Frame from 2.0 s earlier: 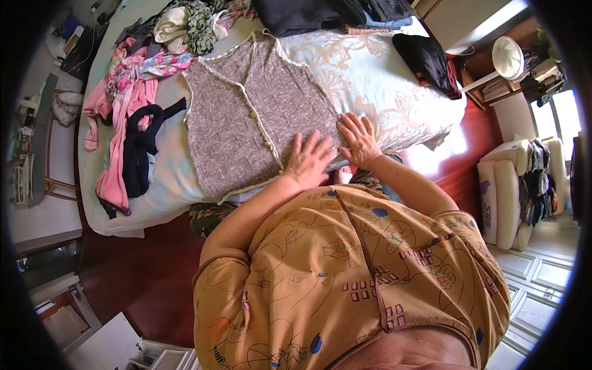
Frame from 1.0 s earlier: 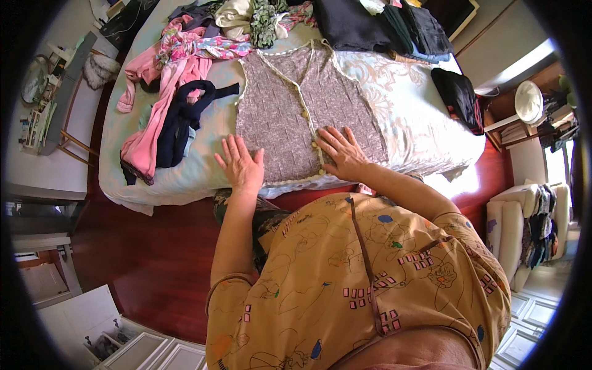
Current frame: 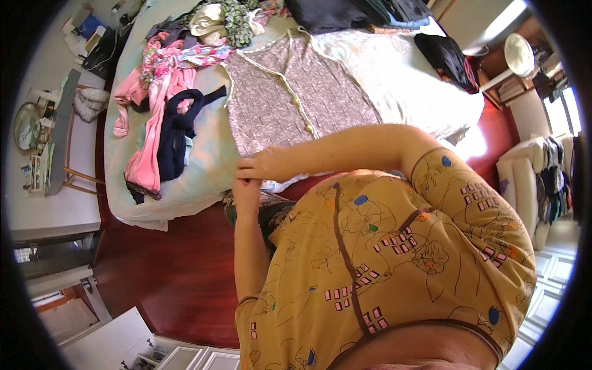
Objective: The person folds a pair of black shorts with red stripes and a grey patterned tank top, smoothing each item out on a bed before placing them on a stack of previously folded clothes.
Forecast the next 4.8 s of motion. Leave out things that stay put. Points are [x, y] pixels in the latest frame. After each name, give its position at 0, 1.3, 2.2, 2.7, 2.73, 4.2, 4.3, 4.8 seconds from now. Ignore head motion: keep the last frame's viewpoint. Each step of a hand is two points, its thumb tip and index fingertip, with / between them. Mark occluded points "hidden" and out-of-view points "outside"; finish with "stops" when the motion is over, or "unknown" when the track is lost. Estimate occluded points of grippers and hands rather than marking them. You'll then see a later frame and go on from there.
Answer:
grey patterned tank top: [296, 104] [326, 102] [270, 46] outside outside [285, 101] stops
left hand: [258, 170]/[255, 164] [378, 140]/[373, 139] [92, 74]/[95, 51] [65, 52]/[68, 40] [70, 70]/[72, 56] [270, 144]/[247, 130] [265, 145]/[243, 132] [262, 147]/[242, 133]
right hand: [265, 179]/[241, 176] [267, 76]/[257, 72] outside unknown

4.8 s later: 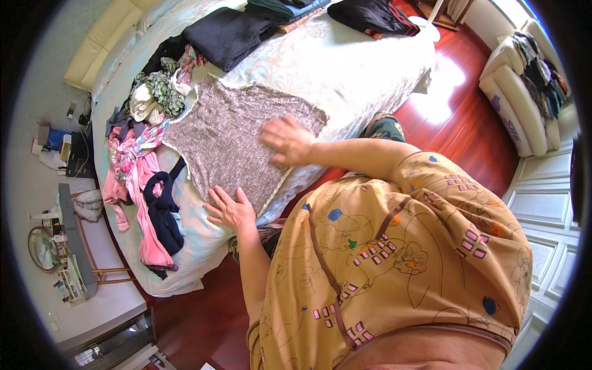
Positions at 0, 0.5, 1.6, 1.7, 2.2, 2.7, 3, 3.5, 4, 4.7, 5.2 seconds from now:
left hand: [239, 191]/[216, 187] [238, 190]/[216, 186] [242, 190]/[219, 187] [243, 189]/[219, 186] [243, 177]/[216, 181] [203, 173]/[193, 170] [195, 174]/[192, 176] [188, 176]/[187, 177] [187, 182]/[181, 183] [234, 217]/[233, 223] [253, 224]/[256, 231]
right hand: [273, 159]/[261, 135] [246, 172]/[234, 151] [263, 91]/[260, 77] [260, 93]/[253, 79] [268, 110]/[261, 92] stops

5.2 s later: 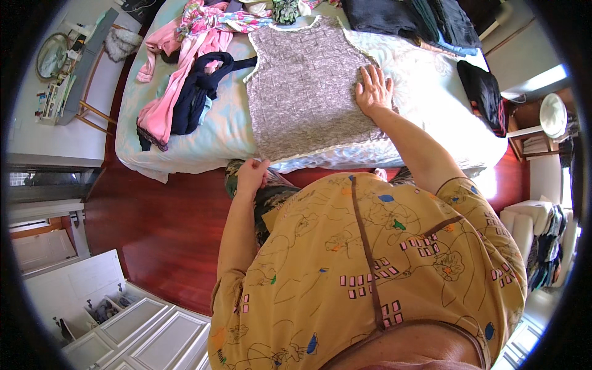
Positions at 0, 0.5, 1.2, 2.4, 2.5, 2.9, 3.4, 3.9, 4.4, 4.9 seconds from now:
grey patterned tank top: [310, 89] [313, 86] [313, 86] [313, 86] [313, 86] [313, 86] [313, 86] [313, 86] [322, 87] [316, 88]
left hand: [267, 162]/[264, 170] [251, 134]/[248, 119] [247, 145]/[250, 116] [293, 74]/[281, 59] [281, 75]/[267, 61] [278, 77]/[265, 62] [281, 77]/[269, 61] stops

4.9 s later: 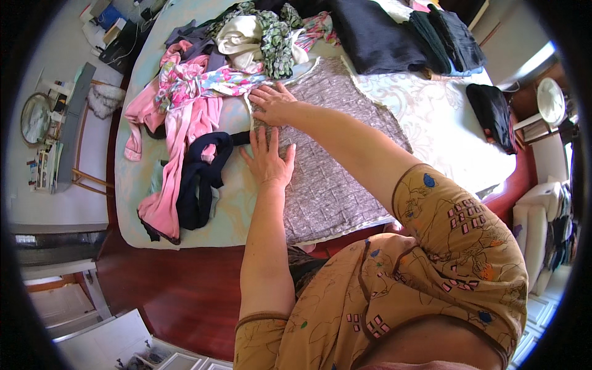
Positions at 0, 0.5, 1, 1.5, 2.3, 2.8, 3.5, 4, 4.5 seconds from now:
grey patterned tank top: [331, 162] [331, 162] [331, 162] [324, 155] [346, 177] [348, 182] [342, 181] [342, 181] [348, 172]
left hand: [290, 146]/[273, 128] [292, 141]/[268, 123] [260, 105]/[257, 107] [251, 96]/[248, 90] [301, 219]/[302, 215] [305, 232]/[307, 228] [326, 169]/[299, 148] [294, 189]/[267, 174] [278, 209]/[270, 203]
right hand: [255, 116]/[250, 96] [361, 123]/[363, 100] [355, 84]/[351, 74] [330, 70]/[327, 59] [406, 167]/[399, 161] [407, 191]/[403, 183] [360, 148]/[364, 125] [367, 151]/[374, 126] [307, 217]/[299, 190]

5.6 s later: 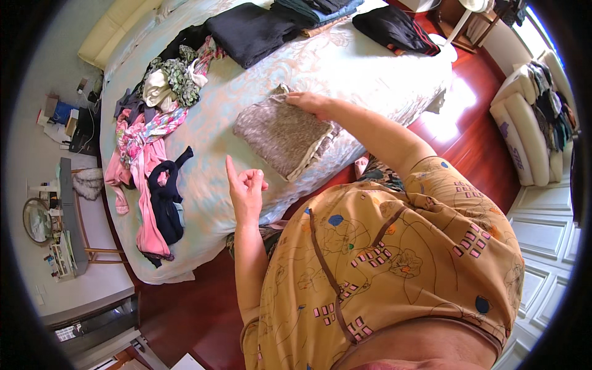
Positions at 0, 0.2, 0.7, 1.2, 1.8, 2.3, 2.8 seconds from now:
grey patterned tank top: [285, 132] [282, 132] [286, 130] [286, 128] [291, 130] [364, 89] outside
left hand: [259, 172]/[228, 158] [268, 176]/[243, 163] [277, 175]/[266, 170] [289, 161]/[282, 170] [287, 162]/[287, 160] [322, 91]/[331, 89] [386, 9]/[387, 12]
right hand: [284, 100]/[278, 102] [284, 117]/[268, 100] [306, 117]/[302, 92] [317, 122]/[318, 100] [319, 127]/[319, 134] [384, 59]/[377, 67] [419, 2]/outside

